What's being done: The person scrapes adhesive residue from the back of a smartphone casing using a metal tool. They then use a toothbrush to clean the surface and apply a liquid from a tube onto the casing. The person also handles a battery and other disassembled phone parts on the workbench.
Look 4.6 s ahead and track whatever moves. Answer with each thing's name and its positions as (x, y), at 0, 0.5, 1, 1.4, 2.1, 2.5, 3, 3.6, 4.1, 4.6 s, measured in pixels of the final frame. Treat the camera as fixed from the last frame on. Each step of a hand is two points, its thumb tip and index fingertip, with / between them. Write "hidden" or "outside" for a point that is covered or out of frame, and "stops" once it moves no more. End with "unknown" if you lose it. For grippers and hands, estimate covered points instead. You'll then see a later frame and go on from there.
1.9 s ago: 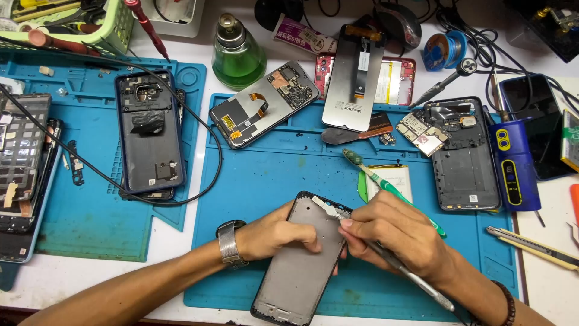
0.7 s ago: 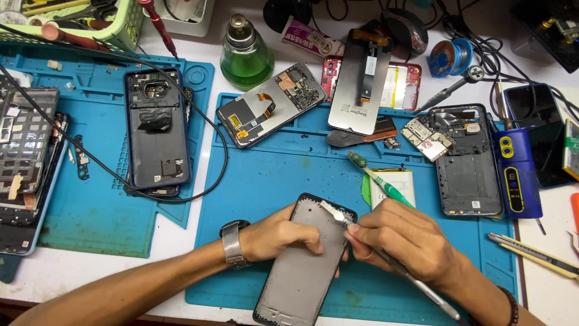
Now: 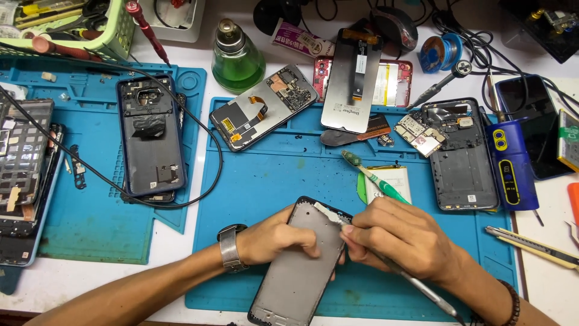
metal scraper knife: (387, 261) (380, 257) (399, 254) (398, 252) (398, 254) (392, 260) (386, 259) (387, 259) (381, 258) (388, 264)
left hand: (318, 250)/(321, 241) (318, 248)/(324, 235) (317, 244)/(324, 237) (318, 244)/(327, 239) (319, 244)/(330, 244) (316, 241)/(314, 235) (314, 241)/(312, 232) (315, 241)/(314, 232) (318, 246)/(321, 236) (315, 245)/(310, 235)
right hand: (344, 238)/(351, 231) (336, 240)/(340, 227) (347, 230)/(351, 223) (348, 230)/(350, 221) (342, 230)/(343, 221) (342, 235)/(351, 231) (340, 237)/(348, 228) (341, 236)/(348, 226) (341, 239)/(343, 226) (346, 232)/(360, 234)

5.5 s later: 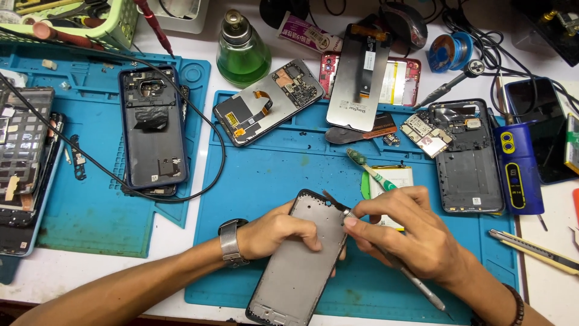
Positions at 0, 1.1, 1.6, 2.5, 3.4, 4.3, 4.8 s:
gray phone frame with black rim: (298, 258) (299, 261) (298, 261) (297, 264) (311, 271) (359, 181) (360, 182)
metal scraper knife: (387, 254) (398, 263) (401, 259) (397, 266) (397, 245) (482, 204) (485, 208)
left hand: (321, 243)/(337, 233) (319, 246)/(317, 237) (320, 246)/(331, 237) (322, 251)/(336, 246) (333, 259)/(306, 245) (308, 187)/(344, 178) (309, 190)/(344, 181)
right hand: (355, 231)/(350, 222) (355, 242)/(353, 231) (362, 239)/(355, 223) (361, 239)/(340, 226) (358, 207)/(382, 229) (432, 163)/(457, 171) (434, 167)/(460, 172)

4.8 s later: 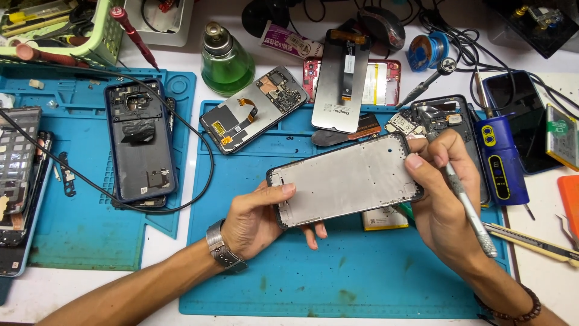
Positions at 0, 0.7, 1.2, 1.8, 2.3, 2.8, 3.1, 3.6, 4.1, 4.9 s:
gray phone frame with black rim: (344, 181) (284, 188) (281, 188) (285, 195) (282, 189) (281, 190) (283, 191) (285, 195) (295, 205) (310, 230)
metal scraper knife: (464, 199) (405, 236) (422, 229) (405, 231) (417, 239) (418, 240) (412, 236) (399, 234) (379, 233) (384, 232)
left hand: (293, 192)/(329, 181) (298, 193)/(302, 167) (299, 196)/(300, 168) (305, 202)/(306, 174) (300, 195)/(298, 171) (300, 196)/(295, 171) (302, 196)/(299, 175) (307, 201)/(308, 175) (318, 219)/(327, 202) (325, 251)/(333, 235)
right hand: (414, 163)/(439, 166) (364, 201)/(365, 181) (373, 204)/(373, 197) (357, 213)/(364, 204) (366, 217)/(372, 213) (364, 218)/(371, 212) (361, 218)/(368, 210) (351, 214)/(360, 208) (339, 212)/(343, 204) (348, 206)/(356, 197)

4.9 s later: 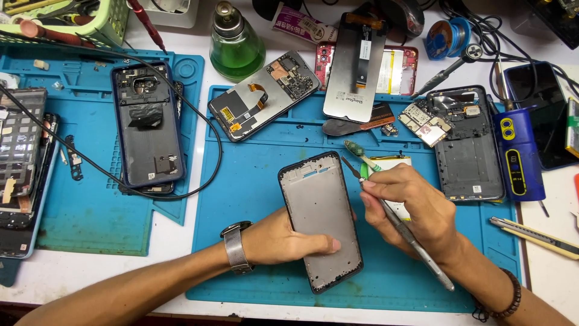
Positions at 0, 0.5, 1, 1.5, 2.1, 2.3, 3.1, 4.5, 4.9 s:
gray phone frame with black rim: (320, 222) (320, 221) (304, 200) (284, 177) (287, 177) (288, 176) (322, 208) (314, 203) (318, 206)
metal scraper knife: (400, 226) (396, 225) (400, 242) (446, 239) (368, 231) stops
green and white toothbrush: (386, 178) (386, 178) (386, 178) (386, 178) (390, 181) (400, 178) (382, 181) (381, 182) (375, 183)
left hand: (337, 243)/(344, 227) (337, 242)/(346, 223) (326, 214)/(330, 194) (306, 183)/(304, 157) (308, 185)/(306, 155) (310, 183)/(308, 154) (343, 225)/(361, 195) (335, 218)/(345, 200) (340, 245)/(349, 216)
right hand: (362, 198)/(371, 190) (360, 196)/(367, 189) (357, 217)/(366, 213) (393, 215)/(398, 206) (383, 191)/(395, 176) (394, 187)/(395, 172) (378, 185)/(379, 178) (374, 182)/(378, 184) (367, 181)/(370, 179)

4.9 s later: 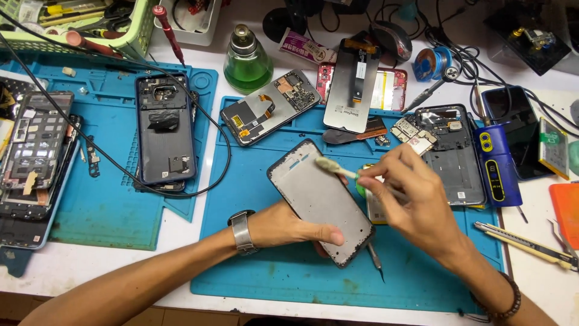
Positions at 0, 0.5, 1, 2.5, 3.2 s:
gray phone frame with black rim: (320, 203) (287, 161) (294, 166) (367, 86) (395, 110)
green and white toothbrush: (371, 182) (380, 186) (413, 166) (429, 192) (429, 192)
left hand: (339, 237)/(347, 215) (282, 145)/(300, 137) (313, 175)/(313, 150) (371, 82)/(341, 74) outside
right hand: (364, 182)/(366, 180) (378, 191)/(372, 186) (409, 169)/(405, 161) (369, 202)/(365, 187) (335, 253)/(317, 252)

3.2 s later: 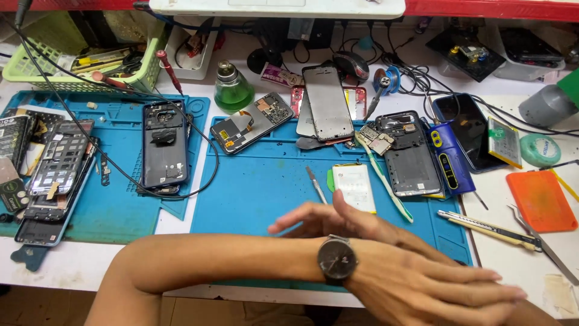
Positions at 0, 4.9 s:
green and white toothbrush: (384, 179) (355, 232)
left hand: outside/(576, 325) outside/(213, 298)
right hand: (290, 216)/(281, 224) (366, 259)/(357, 223)

